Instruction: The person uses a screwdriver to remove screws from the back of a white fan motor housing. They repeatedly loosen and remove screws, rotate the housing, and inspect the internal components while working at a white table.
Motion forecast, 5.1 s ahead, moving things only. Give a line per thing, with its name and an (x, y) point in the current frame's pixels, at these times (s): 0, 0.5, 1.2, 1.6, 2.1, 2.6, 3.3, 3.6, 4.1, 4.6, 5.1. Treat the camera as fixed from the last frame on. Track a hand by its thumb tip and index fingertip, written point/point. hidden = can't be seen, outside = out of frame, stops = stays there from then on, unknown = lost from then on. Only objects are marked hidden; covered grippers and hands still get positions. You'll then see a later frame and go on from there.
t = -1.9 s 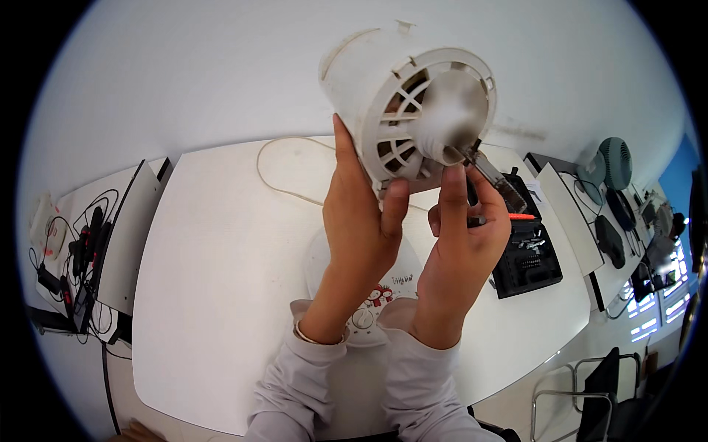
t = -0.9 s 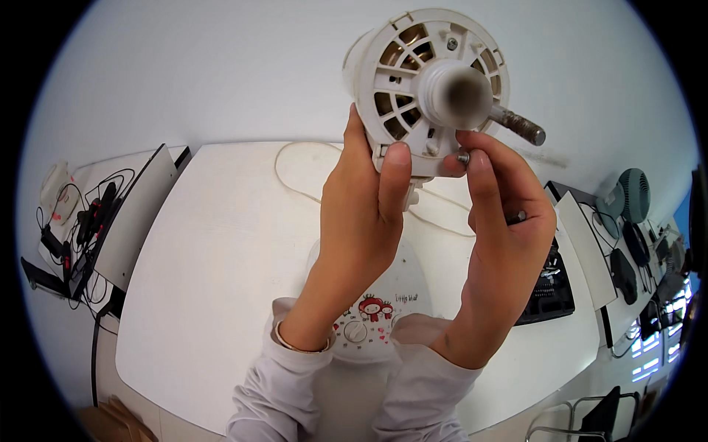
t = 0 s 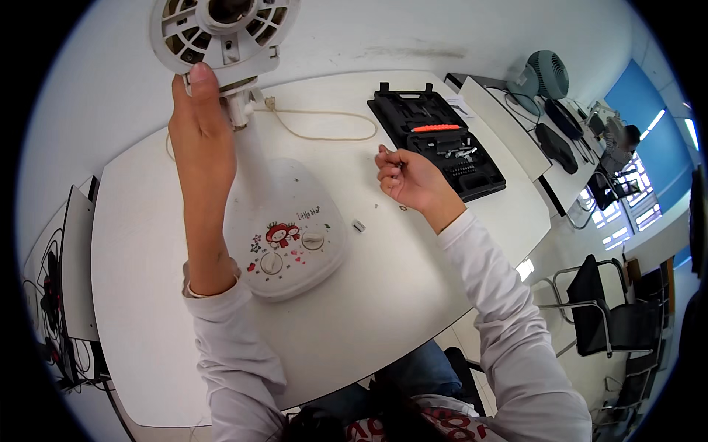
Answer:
white desk fan with motor housing: (223, 24) (227, 28) (223, 58) (223, 70) (246, 85) (206, 53) (224, 77) (243, 16) (242, 17) hidden hidden
metal screwdriver bit: hidden hidden (390, 180) (384, 198) stops
left hand: (200, 62)/(215, 80) (198, 66)/(205, 63) (188, 64)/(193, 62) (182, 67)/(186, 61) (211, 55)/(213, 58) (182, 74)/(193, 72) (182, 76)/(182, 66) (227, 70)/(189, 61) (224, 69)/(188, 57) unknown
right hand: (388, 156)/(383, 148) (382, 161)/(371, 164) (392, 172)/(380, 165) (413, 148)/(404, 143) (444, 219)/(440, 210) (398, 232)/(396, 232) (423, 194)/(423, 185) (430, 196)/(430, 190) (387, 180)/(390, 177) (379, 171)/(388, 166) (534, 277)/(516, 277)

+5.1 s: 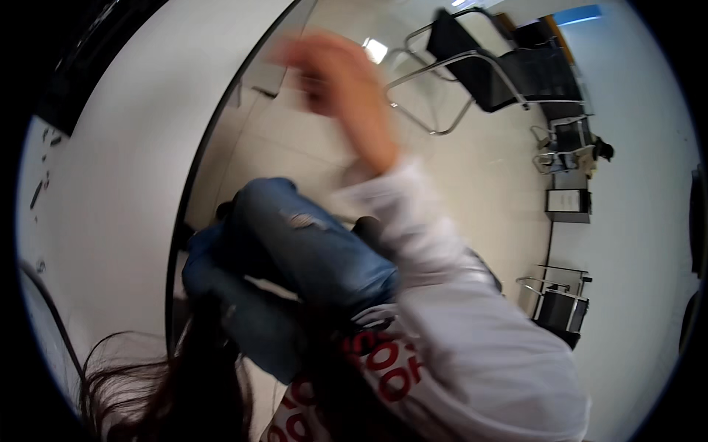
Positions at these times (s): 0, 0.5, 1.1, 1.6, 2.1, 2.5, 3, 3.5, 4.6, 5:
black chair with metal armrests: (374, 234) (397, 255) (358, 239) (355, 237) (367, 215) (341, 204) (332, 216) hidden hidden hidden
left hand: (211, 283)/(184, 283) (210, 280)/(194, 279) (80, 294)/(76, 289) unknown
right hand: (305, 46)/(273, 68) (400, 244)/(417, 243) (358, 221)/(362, 213) (312, 208)/(316, 200) (351, 189)/(357, 187) (352, 187)/(351, 178) (263, 191)/(255, 172) (222, 187)/(218, 168) (200, 185)/(196, 169) (206, 220)/(198, 203)

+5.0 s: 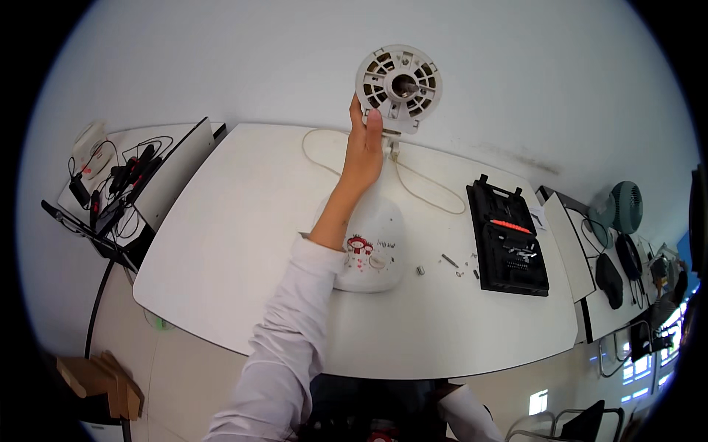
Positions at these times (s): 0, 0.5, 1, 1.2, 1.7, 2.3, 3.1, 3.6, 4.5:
right hand: (421, 372)/(428, 363) (435, 168)/(442, 152) (412, 129)/(419, 115) (409, 126)/(415, 115) (409, 124)/(411, 112) (416, 126)/(420, 113) (411, 120)/(427, 114) (411, 112)/(431, 107) (409, 104)/(422, 115)

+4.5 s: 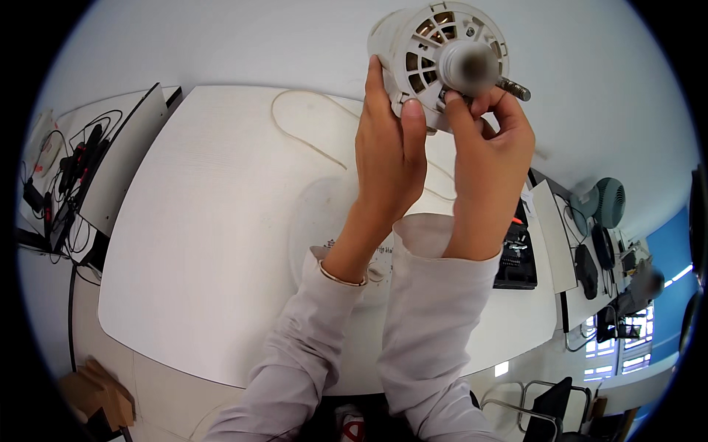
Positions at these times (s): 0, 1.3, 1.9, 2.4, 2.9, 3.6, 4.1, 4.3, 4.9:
metal screwdriver bit: (460, 262) (460, 262) (460, 262) (460, 262) (460, 262) (444, 253) (480, 143) (467, 126) (461, 127)
left hand: (415, 98)/(379, 66) (414, 105)/(377, 67) (414, 107)/(380, 68) (436, 108)/(374, 58) (432, 101)/(375, 56) (425, 101)/(373, 54) (426, 102)/(374, 60) stops
right hand: (454, 92)/(469, 110) (451, 104)/(480, 115) (450, 107)/(468, 106) (446, 114)/(467, 121) (502, 207)/(513, 212) (450, 253)/(448, 248) (477, 159)/(494, 145) (469, 145)/(483, 135) (457, 148)/(472, 137)

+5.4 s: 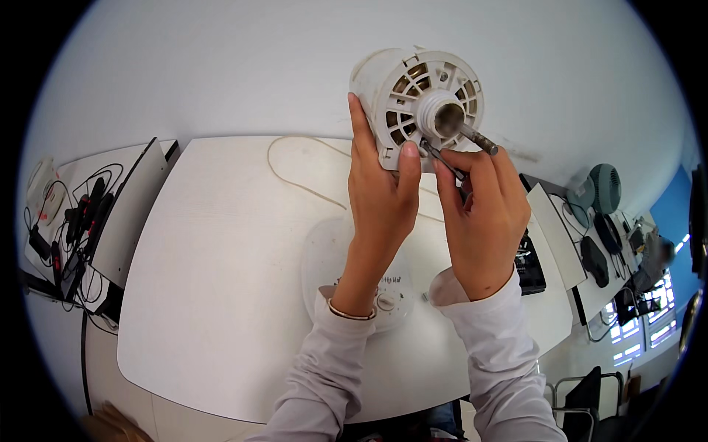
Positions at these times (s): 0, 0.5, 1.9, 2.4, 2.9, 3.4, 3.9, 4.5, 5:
metal screwdriver bit: (441, 159) (440, 156) (429, 148) (435, 154) (431, 154) (437, 169) (443, 161) (451, 182) (445, 171)
left hand: (410, 142)/(351, 100) (408, 144)/(349, 100) (408, 145)/(350, 102) (412, 147)/(353, 102) (417, 148)/(353, 105) (428, 160)/(353, 106) (435, 155)/(356, 107) (436, 169)/(352, 109) (431, 165)/(350, 112)
right hand: (440, 169)/(452, 161) (433, 161)/(451, 154) (427, 159)/(452, 162) (441, 173)/(455, 168) (437, 163)/(457, 169) (441, 177)/(452, 184) (449, 159)/(446, 189) (443, 187)/(452, 171) (443, 176)/(450, 176)

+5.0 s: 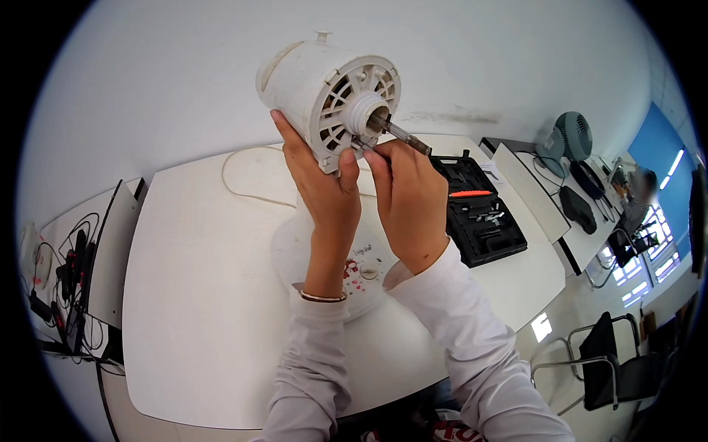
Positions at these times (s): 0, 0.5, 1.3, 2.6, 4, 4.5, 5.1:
white desk fan with motor housing: (332, 102) (336, 104) (336, 99) hidden (329, 96) (322, 96) (309, 98)
metal screwdriver bit: (367, 148) (357, 151) (366, 146) (363, 147) (347, 136) (352, 144) (357, 154)
right hand: (372, 154)/(380, 152) (365, 171)/(366, 157) (378, 147)/(379, 152) (364, 152)/(370, 145) (347, 138)/(363, 161) (347, 161)/(352, 164) (350, 160)/(362, 147)

